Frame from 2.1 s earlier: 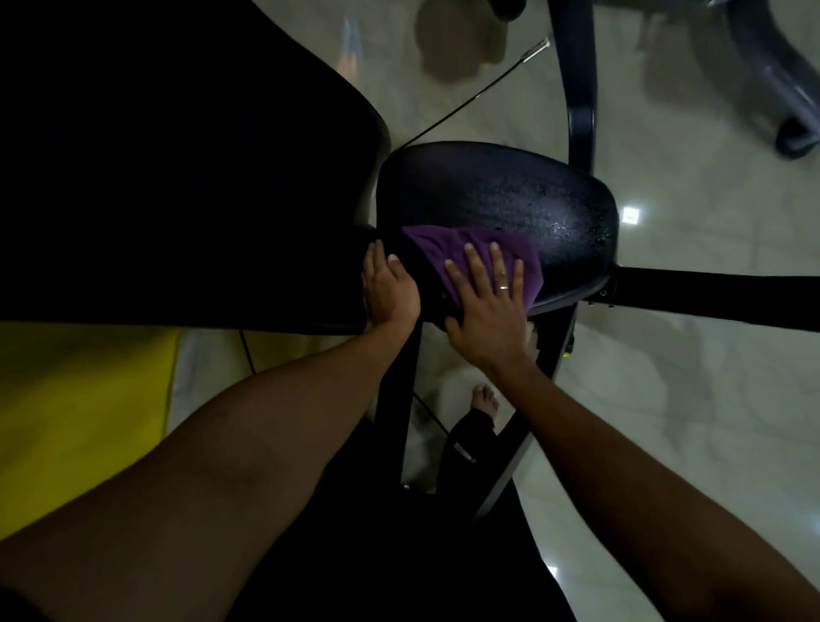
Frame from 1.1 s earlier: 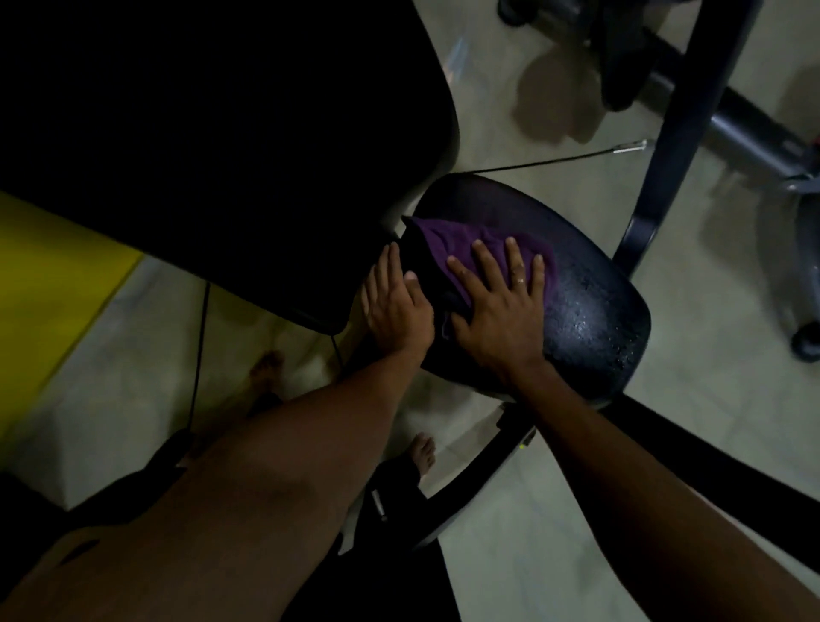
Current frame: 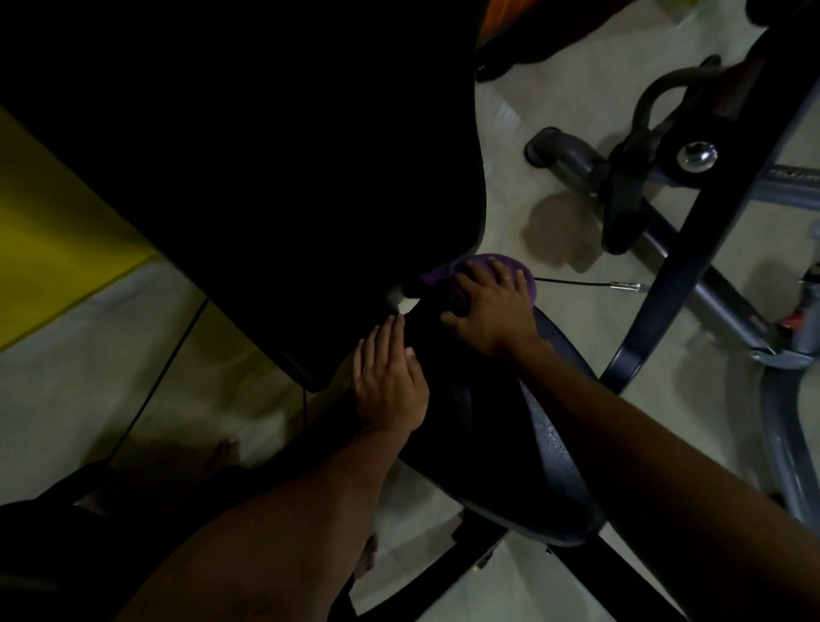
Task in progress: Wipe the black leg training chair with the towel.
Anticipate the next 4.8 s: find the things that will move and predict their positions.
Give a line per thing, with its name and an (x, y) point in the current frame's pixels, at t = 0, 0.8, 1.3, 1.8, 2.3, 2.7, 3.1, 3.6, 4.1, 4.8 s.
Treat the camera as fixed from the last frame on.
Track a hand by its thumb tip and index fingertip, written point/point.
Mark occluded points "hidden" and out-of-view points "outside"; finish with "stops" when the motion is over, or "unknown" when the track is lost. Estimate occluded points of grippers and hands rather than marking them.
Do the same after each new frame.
purple and black towel: (477, 282) (498, 296) (506, 291) (526, 339) (546, 353) (594, 394) (597, 439) (584, 395) (584, 484) (548, 505)
left hand: (403, 348)/(394, 321) (402, 348)/(394, 323) (403, 350)/(394, 321) (401, 349)/(393, 322) (431, 357)/(429, 332) (503, 409)/(504, 373) (505, 410)/(507, 368) (503, 409)/(506, 368) (500, 409)/(506, 368) (495, 408)/(501, 370)
right hand: (438, 310)/(449, 275) (453, 334)/(465, 290) (484, 313)/(509, 288) (471, 374)/(490, 327) (487, 375)/(511, 332) (548, 406)/(576, 367) (556, 474)/(590, 422) (578, 401)/(620, 382) (516, 499)/(565, 465) (511, 546)/(550, 489)

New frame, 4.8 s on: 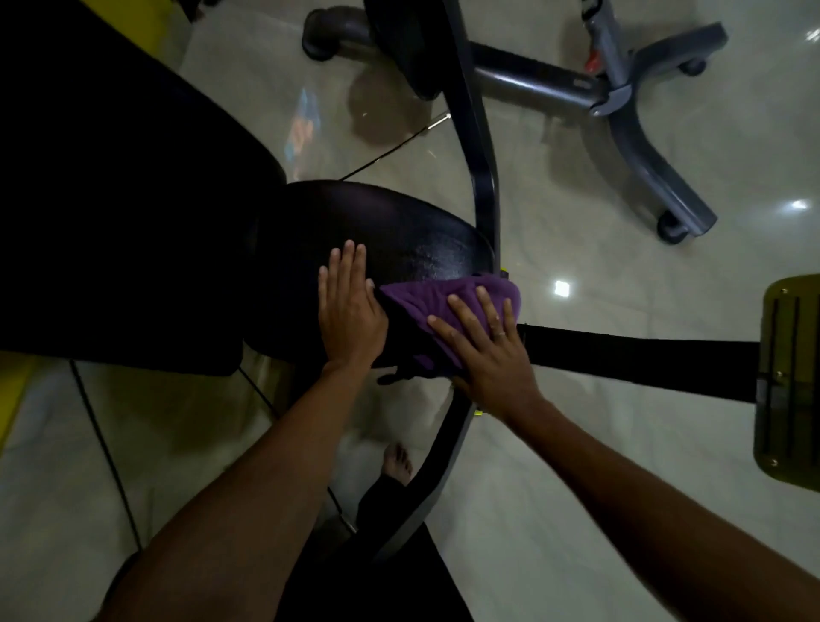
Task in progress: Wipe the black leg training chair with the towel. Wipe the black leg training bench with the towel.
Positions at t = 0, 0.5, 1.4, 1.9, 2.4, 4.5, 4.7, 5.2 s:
purple and black towel: (446, 323) (384, 313) (302, 307) (399, 333) (538, 445) outside outside outside
left hand: (362, 282)/(352, 251) (299, 324)/(276, 295) (267, 352)/(249, 339) (331, 384)/(317, 356) (460, 444)/(449, 412) outside outside outside
right hand: (441, 370)/(436, 310) (395, 372)/(360, 306) (304, 374)/(263, 318) (390, 378)/(369, 347) (548, 459)/(531, 412) outside outside outside

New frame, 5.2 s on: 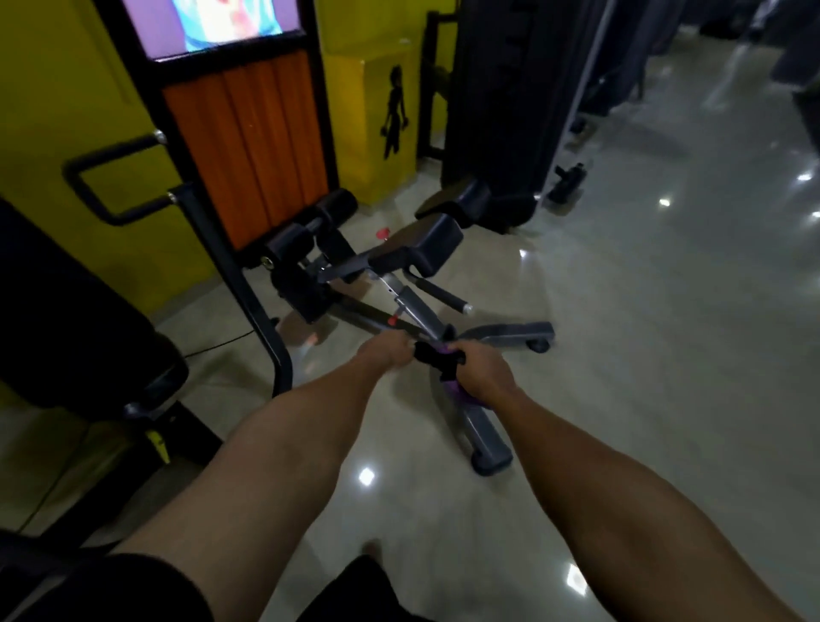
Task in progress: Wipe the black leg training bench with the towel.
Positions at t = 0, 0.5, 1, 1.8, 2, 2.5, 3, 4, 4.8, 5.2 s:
purple and black towel: (448, 367) (442, 281) (437, 232) (445, 223) (443, 220) (441, 225) (431, 246) (426, 218) (404, 226) (399, 228)
left hand: (408, 338)/(405, 338) (404, 275)/(402, 283) (414, 236)/(415, 240) (419, 229)/(422, 223) (419, 228)/(422, 223) (418, 227)/(421, 223) (417, 230)/(421, 224) (399, 240)/(388, 241) (388, 246)/(376, 249) (384, 247)/(373, 251)
right hand: (449, 367)/(444, 348) (451, 274)/(440, 263) (445, 225)/(447, 218) (438, 222)/(450, 219) (436, 222)/(451, 220) (437, 224)/(452, 218) (427, 244)/(444, 241) (409, 223)/(414, 223) (405, 234)/(398, 235) (384, 240)/(381, 242)

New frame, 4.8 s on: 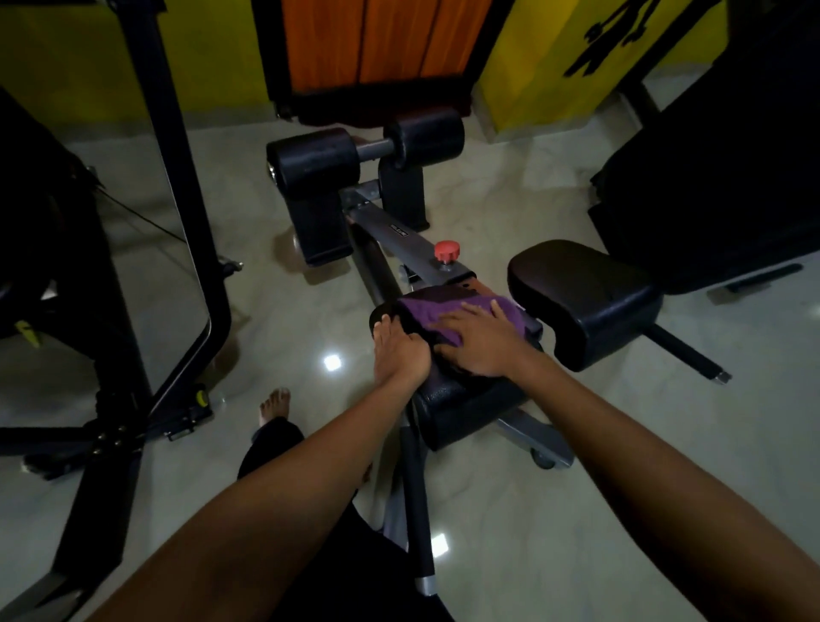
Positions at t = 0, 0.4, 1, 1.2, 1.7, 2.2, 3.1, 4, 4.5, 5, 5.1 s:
purple and black towel: (456, 321) (456, 293) (421, 298) (420, 297) (451, 309) (461, 320) (483, 341) (401, 315) (412, 312) (485, 288) (506, 287)
left hand: (406, 333)/(392, 313) (403, 324)/(388, 308) (402, 326)/(385, 304) (402, 325)/(385, 305) (403, 326)/(388, 305) (401, 325)/(386, 309) (404, 322)/(391, 307) (344, 308)/(345, 298) (360, 290)/(362, 285) (424, 252)/(423, 253) (442, 249)/(442, 251)
right hand: (442, 345)/(438, 322) (415, 303)/(417, 290) (393, 297)/(408, 300) (404, 290)/(419, 290) (430, 334)/(433, 310) (435, 348)/(438, 323) (437, 342)/(453, 321) (353, 331)/(365, 306) (372, 316)/(385, 300) (460, 283)/(470, 276) (478, 278)/(487, 273)

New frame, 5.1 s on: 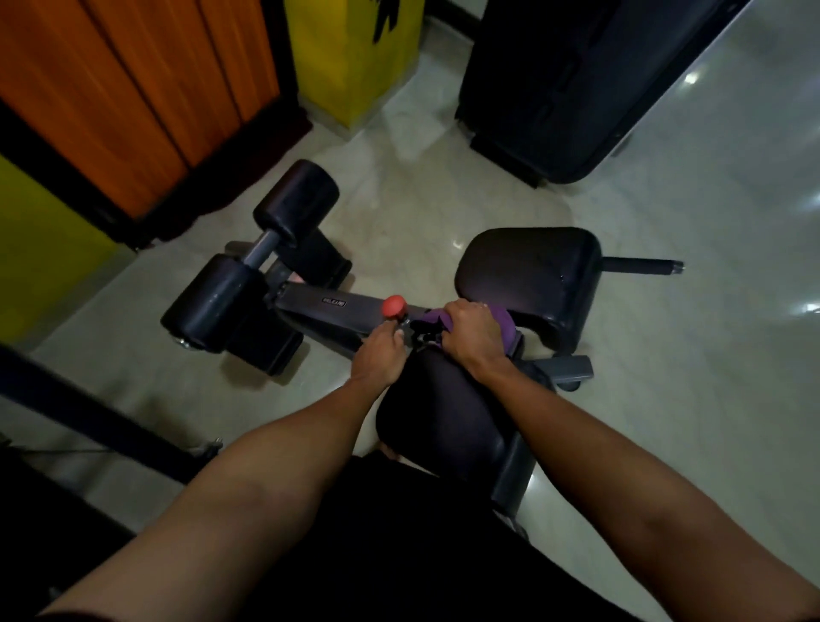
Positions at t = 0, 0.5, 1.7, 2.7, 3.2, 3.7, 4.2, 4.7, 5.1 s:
purple and black towel: (474, 328) (516, 288) (519, 245) (501, 233) (539, 233) (561, 238) (561, 256) (571, 244) (575, 239)
left hand: (398, 331)/(396, 325) (445, 299)/(443, 294) (465, 265)/(465, 267) (470, 263)/(459, 255) (471, 263)/(459, 258) (474, 259)/(458, 256) (480, 260)/(465, 254) (519, 254)/(508, 238) (519, 254)/(508, 238)
right hand: (446, 337)/(449, 323) (481, 314)/(493, 278) (497, 274)/(495, 254) (475, 239)/(486, 234) (509, 232)/(525, 224) (536, 248)/(556, 225) (534, 271)/(561, 249) (554, 244)/(590, 229) (553, 236)/(584, 225)

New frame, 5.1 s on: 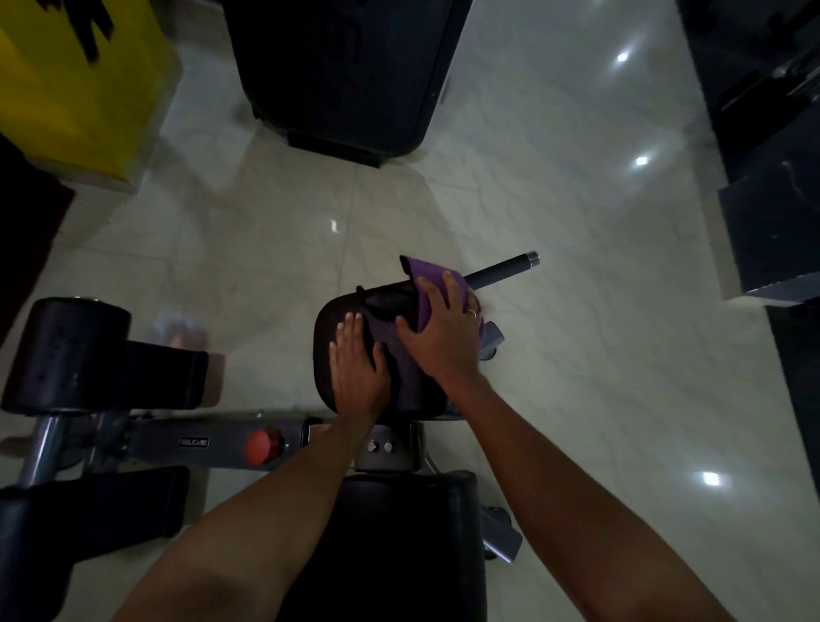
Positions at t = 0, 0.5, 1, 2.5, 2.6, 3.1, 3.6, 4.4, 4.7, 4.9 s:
purple and black towel: (425, 303) (436, 325) (441, 358) (398, 400) (357, 417) (67, 573) outside (14, 504) (12, 598) outside
left hand: (373, 344)/(355, 317) (372, 348)/(354, 318) (374, 344)/(353, 317) (280, 433)/(271, 410) (250, 461)/(239, 437) (35, 603)/(32, 581) outside outside outside outside
right hand: (401, 312)/(429, 278) (407, 359)/(445, 314) (419, 373)/(460, 355) (364, 433)/(365, 384) (322, 456)/(316, 410) (84, 595)/(88, 539) outside (3, 521)/(28, 480) outside/(15, 581) outside

